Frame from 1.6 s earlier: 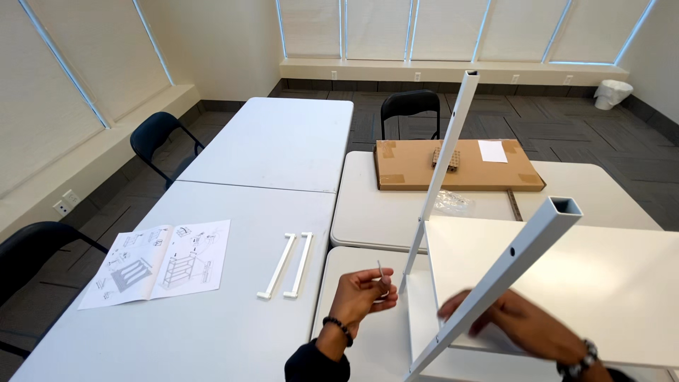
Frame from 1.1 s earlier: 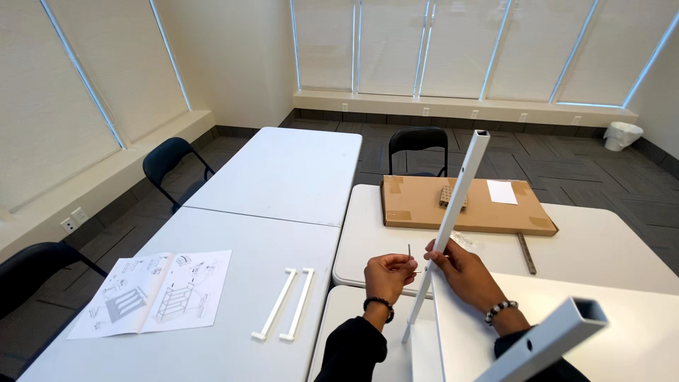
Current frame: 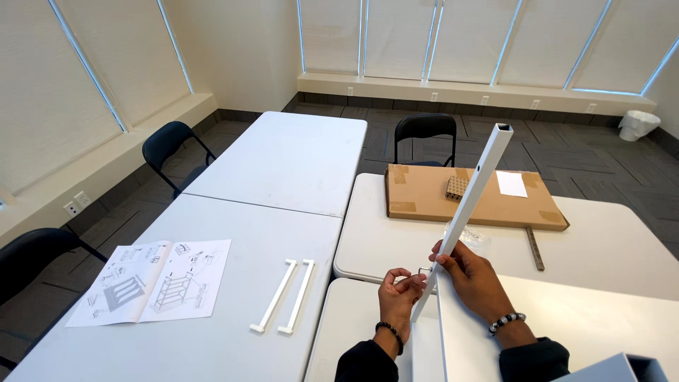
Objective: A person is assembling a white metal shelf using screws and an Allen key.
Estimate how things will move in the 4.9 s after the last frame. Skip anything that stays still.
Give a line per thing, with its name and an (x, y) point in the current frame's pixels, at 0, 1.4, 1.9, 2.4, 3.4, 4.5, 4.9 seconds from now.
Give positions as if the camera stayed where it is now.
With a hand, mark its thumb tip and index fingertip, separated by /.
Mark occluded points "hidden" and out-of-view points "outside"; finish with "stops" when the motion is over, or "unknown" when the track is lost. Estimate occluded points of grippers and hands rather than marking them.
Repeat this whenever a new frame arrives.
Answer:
left hand: (420, 273)/(409, 275) (415, 271)/(418, 270) (419, 270)/(420, 267) (422, 269)/(424, 266) (418, 250)/(426, 266) (426, 289)/(433, 270) (418, 283)/(431, 270)

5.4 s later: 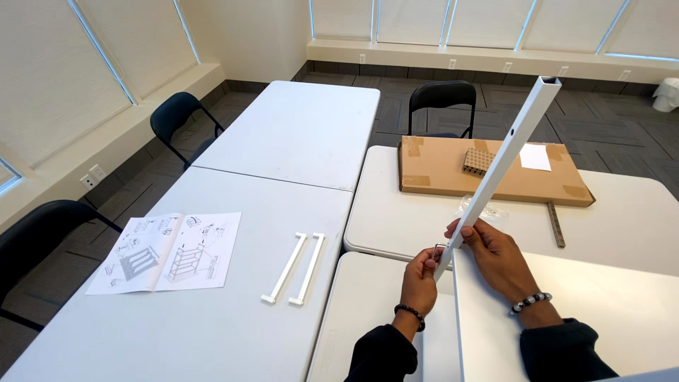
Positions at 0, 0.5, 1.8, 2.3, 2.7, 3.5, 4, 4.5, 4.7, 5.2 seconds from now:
silver Allen key: (437, 247) (438, 244) (437, 247) (436, 245) (427, 246) (472, 255) outside outside outside outside
left hand: (431, 253)/(446, 250) (431, 250)/(445, 253) (434, 254)/(449, 247) (432, 253)/(444, 250) (432, 243)/(432, 244) (479, 267)/(476, 262) outside outside outside outside
right hand: (464, 224)/(449, 233) (466, 219)/(449, 227) (449, 238)/(447, 233) (451, 243)/(445, 231) (449, 242)/(443, 229) (476, 280)/(467, 266) outside outside outside outside

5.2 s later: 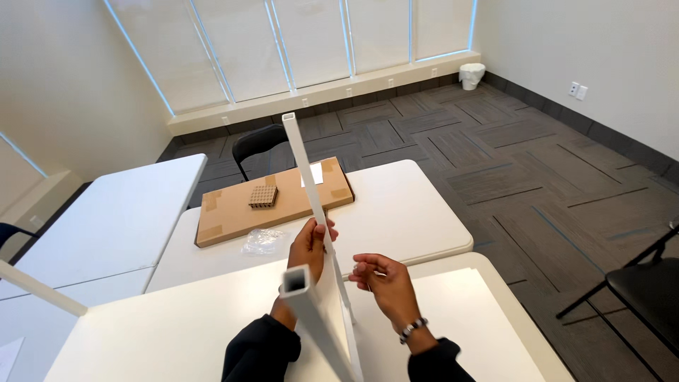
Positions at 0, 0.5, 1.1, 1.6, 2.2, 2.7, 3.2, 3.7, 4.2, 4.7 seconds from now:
silver Allen key: (353, 275) (344, 266) (347, 270) (346, 260) (342, 259) (344, 258) (341, 253) (344, 257) (395, 316) outside
left hand: (320, 223)/(334, 223) (320, 227)/(330, 233) (322, 230)/(332, 234) (319, 239)/(333, 233) (320, 248)/(334, 239) (320, 245)/(336, 236) (318, 249)/(336, 237) (327, 232)/(334, 237) (334, 269)/(314, 236) outside
right hand: (361, 266)/(355, 257) (338, 251)/(338, 253) (337, 255)/(338, 257) (353, 276)/(337, 254) (351, 260)/(342, 254) (349, 254)/(341, 246) (356, 255)/(345, 253) (346, 254)/(345, 266) (391, 296)/(384, 300) outside

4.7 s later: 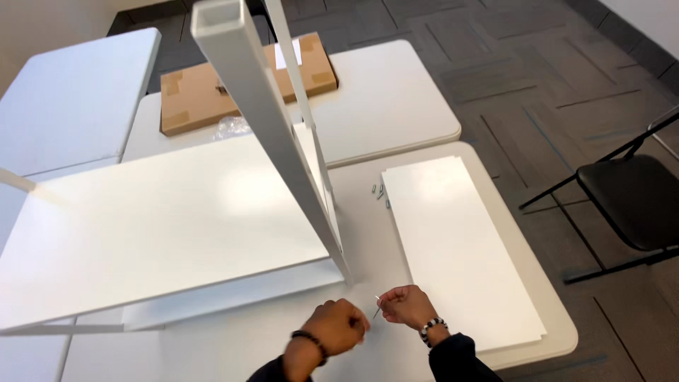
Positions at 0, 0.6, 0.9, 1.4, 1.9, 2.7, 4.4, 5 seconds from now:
silver Allen key: (378, 308) (377, 315) (380, 314) (366, 331) (366, 331) hidden hidden hidden
white shelf panel with notched corners: (456, 249) (456, 249) (456, 249) (458, 244) (471, 236) (579, 38) outside (81, 101)
left hand: (356, 331)/(366, 346) (376, 350)/(380, 342) (405, 335)/(407, 326) (422, 250)/(397, 246) (438, 214)/(415, 225) (532, 80)/(504, 76) outside (18, 187)/(30, 161)
right hand: (378, 302)/(379, 304) (400, 319)/(397, 314) (444, 322)/(436, 319) (486, 258)/(500, 237) (474, 242)/(495, 232) (533, 155)/(529, 150) (250, 168)/(263, 139) (254, 173)/(278, 125)

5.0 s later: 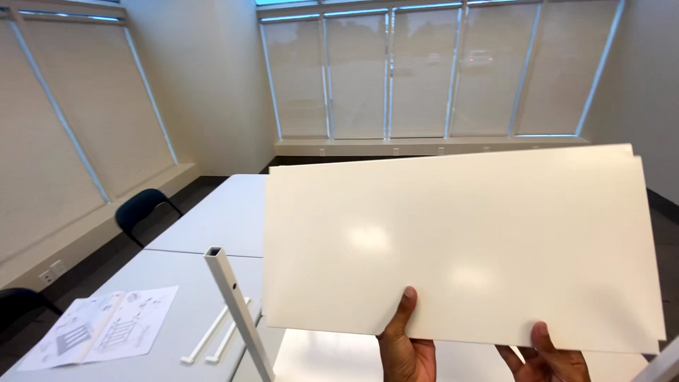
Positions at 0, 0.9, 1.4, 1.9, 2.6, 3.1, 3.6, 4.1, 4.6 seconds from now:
white shelf panel with notched corners: (456, 249) (440, 284) (444, 288) (432, 299) (418, 311) (414, 303) (412, 307) (403, 307) (403, 307)
left hand: (409, 289)/(376, 269) (404, 315)/(385, 313) (405, 320)/(387, 318) (402, 325)/(389, 334) (402, 333)/(387, 336) (409, 322)/(399, 332) (412, 337)/(398, 330) (540, 381)/outside (675, 319)/(676, 324)

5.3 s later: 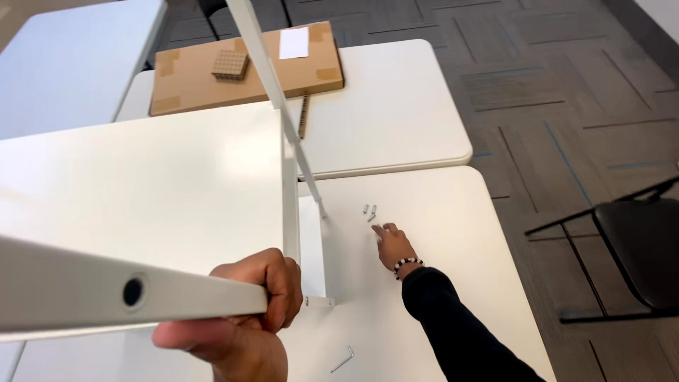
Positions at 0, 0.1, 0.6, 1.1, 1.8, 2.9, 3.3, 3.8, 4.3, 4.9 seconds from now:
white shelf panel with notched corners: (117, 196) (117, 196) (117, 196) (117, 196) (89, 203) outside outside outside outside outside
small silver screw: (379, 228) (376, 228) (386, 237) (368, 210) (341, 161) (334, 163) (354, 159) (310, 167) hidden hidden
left hand: (164, 338)/(269, 318) (162, 337)/(263, 317) (189, 283)/(277, 284) (220, 271)/(231, 290) (216, 228)/(210, 205) outside outside outside (37, 111)/(25, 57) (77, 100)/(39, 62)
right hand: (381, 241)/(373, 229) (380, 244)/(372, 231) (387, 240)/(384, 238) (373, 217)/(370, 208) (356, 182)/(358, 137) (327, 176)/(339, 140) (355, 162)/(355, 149) (316, 167)/(318, 184) (299, 99)/(324, 192) (300, 72)/(340, 199)

